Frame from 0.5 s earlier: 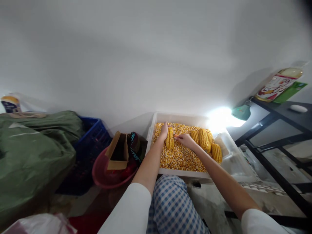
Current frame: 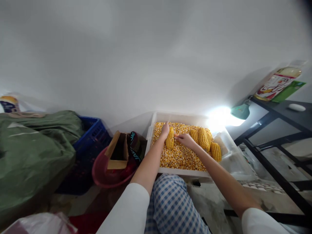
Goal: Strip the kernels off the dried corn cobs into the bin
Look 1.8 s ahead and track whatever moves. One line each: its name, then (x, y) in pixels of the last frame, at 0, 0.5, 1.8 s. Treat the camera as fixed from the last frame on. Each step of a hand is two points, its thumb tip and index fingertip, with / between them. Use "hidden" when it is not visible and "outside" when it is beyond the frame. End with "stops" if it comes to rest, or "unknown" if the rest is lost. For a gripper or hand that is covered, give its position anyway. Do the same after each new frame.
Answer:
left hand: (168, 120)/(173, 125) (175, 122)/(179, 129) (173, 122)/(172, 127)
right hand: (176, 138)/(178, 142) (179, 142)/(185, 145) (181, 146)/(179, 141)

